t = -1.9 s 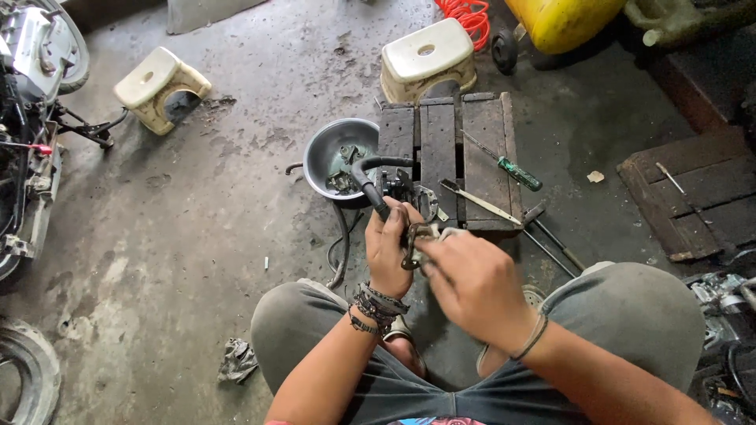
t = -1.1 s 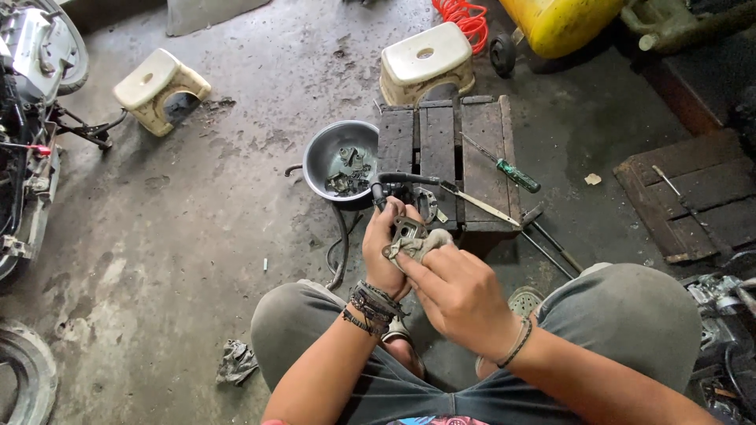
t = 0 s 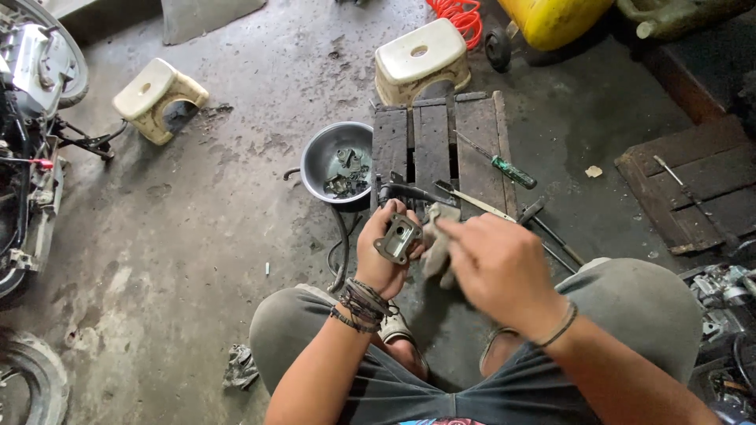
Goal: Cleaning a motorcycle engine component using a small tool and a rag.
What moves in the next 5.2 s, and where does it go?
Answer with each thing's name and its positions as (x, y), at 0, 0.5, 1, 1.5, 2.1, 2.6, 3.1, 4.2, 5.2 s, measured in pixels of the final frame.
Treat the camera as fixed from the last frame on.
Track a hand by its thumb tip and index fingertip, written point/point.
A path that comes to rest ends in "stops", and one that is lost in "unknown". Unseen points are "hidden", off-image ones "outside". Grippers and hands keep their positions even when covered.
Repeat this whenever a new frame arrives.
metal engine cover with curved black hose: (387, 196) (392, 196) (385, 198) (387, 204) (392, 198) (394, 198) (376, 195) (367, 205) (375, 200)
dirty grey rag: (439, 244) (422, 259) (435, 259) (425, 244) (434, 260) (442, 247) (434, 257) (416, 238) (444, 293)
left hand: (390, 200)/(398, 219) (400, 204)/(406, 217) (393, 203)/(405, 215) (391, 212)/(398, 221) (398, 205)/(406, 219) (400, 203)/(411, 215) (374, 193)/(384, 211) (381, 210)/(401, 211) (394, 205)/(397, 223)
right hand: (449, 245)/(439, 236) (432, 257)/(408, 239) (451, 245)/(440, 220) (441, 252)/(417, 226) (440, 240)/(418, 222) (453, 233)/(427, 205) (459, 249)/(437, 228) (420, 275)/(408, 229) (447, 252)/(421, 242)

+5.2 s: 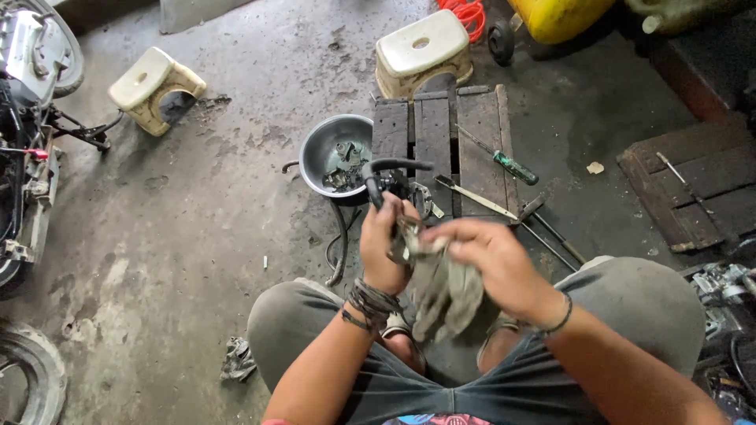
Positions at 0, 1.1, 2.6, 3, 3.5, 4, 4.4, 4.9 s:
metal engine cover with curved black hose: (376, 195) (383, 193) (373, 188) (383, 190) (377, 187) (395, 187) (385, 186) (368, 194)
dirty grey rag: (444, 289) (424, 276) (411, 247) (431, 225) (434, 265) (443, 248) (433, 265) (419, 279)
left hand: (395, 199)/(397, 218) (387, 201)/(399, 215) (377, 191)/(387, 207) (389, 197)/(398, 211) (383, 192)/(396, 207) (399, 197)/(407, 216) (392, 190)/(397, 214) (386, 203)/(399, 211)
right hand: (448, 248)/(421, 237) (432, 257)/(411, 229) (424, 267)/(398, 255) (432, 252)/(410, 224) (470, 231)/(446, 204) (466, 227)/(439, 205) (452, 248)/(421, 231) (420, 272)/(405, 233)

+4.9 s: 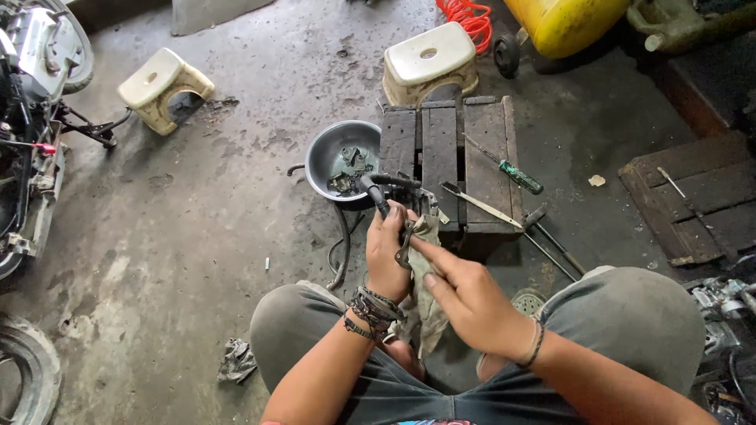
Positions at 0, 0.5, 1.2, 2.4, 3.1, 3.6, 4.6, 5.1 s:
metal engine cover with curved black hose: (378, 198) (397, 193) (411, 193) (430, 175) (447, 173) (488, 167) (447, 163) (453, 164)
dirty grey rag: (426, 283) (470, 260) (471, 297) stops
small wire brush: (483, 205) (483, 205) (479, 207) (472, 195) (471, 181) (500, 161) (489, 214) (474, 208)
left hand: (395, 208)/(407, 216) (419, 212)/(427, 227) (426, 216)/(422, 222) (432, 235)/(421, 230) (477, 260)/(431, 233) (485, 286)/(465, 223) (459, 245)/(433, 206) (467, 244)/(436, 210)
right hand: (427, 276)/(413, 238) (480, 258)/(459, 252) (494, 210)/(496, 198) (488, 197)/(494, 193) (463, 192)/(458, 186) (483, 180)/(491, 195) (487, 213)/(503, 216) (477, 208)/(496, 204)

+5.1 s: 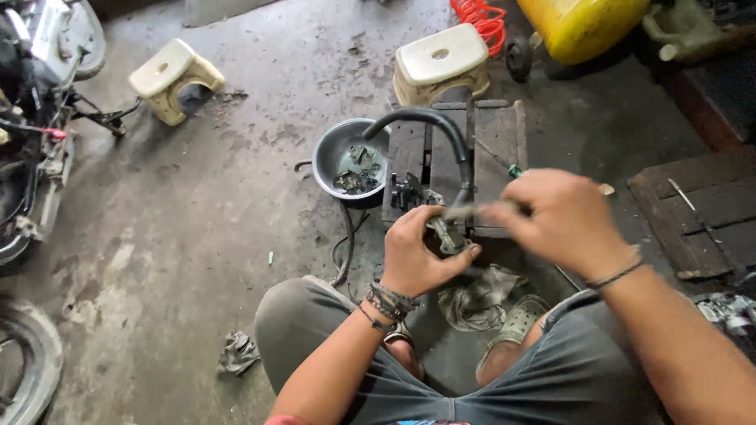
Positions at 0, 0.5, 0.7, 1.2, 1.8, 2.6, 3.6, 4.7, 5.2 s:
metal engine cover with curved black hose: (464, 165) (468, 165) (468, 165) (460, 162) (444, 165) (480, 181) (482, 172) (492, 157) (489, 160)
small wire brush: (484, 210) (485, 217) (496, 194) (497, 199) (524, 161) (525, 157) (540, 168) (501, 207) (526, 167)
left hand: (475, 247)/(445, 211) (478, 250)/(452, 214) (479, 253)/(455, 216) (473, 246)/(446, 207) (430, 229)/(433, 205) (453, 261)/(452, 229) (479, 259)/(458, 224) (477, 252)/(448, 226) (471, 255)/(450, 226)
right hand: (487, 211)/(506, 207) (488, 219)/(499, 227) (498, 196)/(512, 209) (499, 201)/(510, 213) (524, 162)/(544, 174) (528, 155)/(538, 170) (539, 169)/(567, 182) (500, 209)/(526, 217) (525, 171)/(551, 183)

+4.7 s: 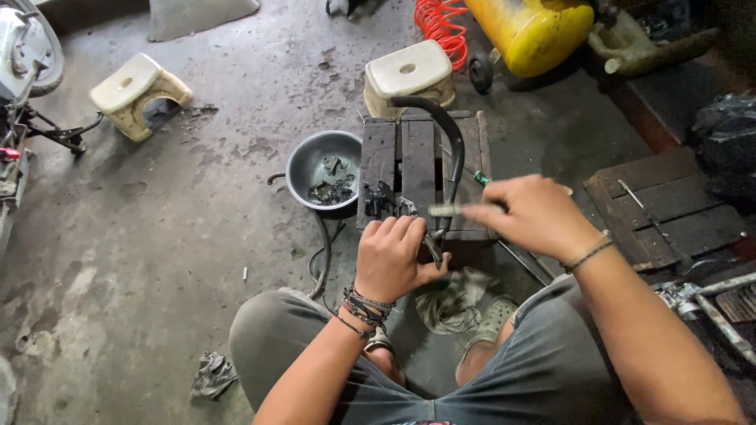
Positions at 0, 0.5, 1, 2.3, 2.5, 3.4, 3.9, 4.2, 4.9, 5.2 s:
metal engine cover with curved black hose: (457, 163) (455, 166) (451, 162) (434, 183) (436, 186) (422, 186) (435, 185) (440, 182) (480, 187) (480, 180)
small wire brush: (468, 210) (489, 172) (471, 205) (488, 170) (459, 200) (473, 176) (502, 151) (497, 167) (513, 158) (511, 153)
left hand: (448, 253)/(420, 230) (443, 257)/(421, 230) (446, 252)/(423, 227) (382, 223)/(406, 222) (374, 213)/(409, 222) (371, 219)/(404, 224) (393, 230)/(410, 231) (440, 262)/(419, 229) (459, 291)/(424, 255) (458, 288)/(431, 249)
right hand: (467, 212)/(492, 219) (488, 175)/(513, 186) (472, 209)/(482, 219) (486, 173)/(498, 188) (462, 202)/(473, 208) (475, 176)/(481, 199) (508, 153)/(537, 164) (506, 170)/(521, 186) (514, 158)/(536, 171) (503, 170)/(514, 172)

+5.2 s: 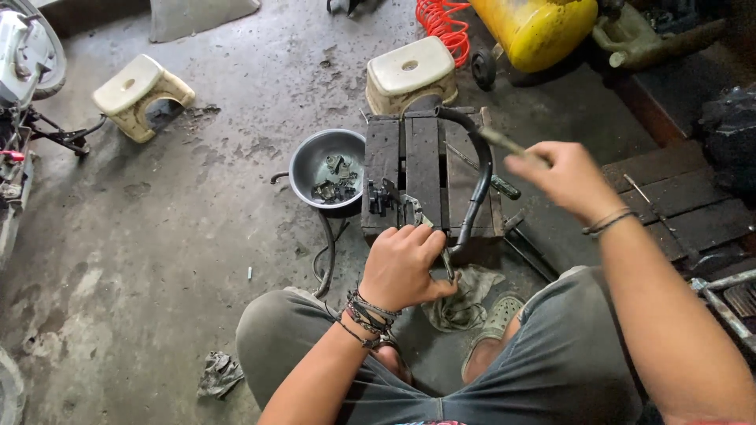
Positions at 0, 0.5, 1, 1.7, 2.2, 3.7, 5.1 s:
metal engine cover with curved black hose: (484, 176) (488, 187) (430, 220) (411, 198) (393, 196) (408, 204) (395, 214)
small wire brush: (516, 149) (507, 156) (464, 191) (440, 199) (467, 144) (470, 151) (429, 212)
left hand: (463, 285)/(436, 246) (458, 305)/(459, 238) (431, 224)/(441, 232) (415, 211)/(417, 224) (402, 208)/(402, 220) (416, 215)/(398, 223) (387, 225)/(405, 247)
right hand: (508, 166)/(519, 168) (488, 176)/(495, 179) (448, 205)/(447, 188) (455, 200)/(468, 212) (480, 154)/(481, 181) (483, 157)/(476, 192) (435, 210)/(456, 237)

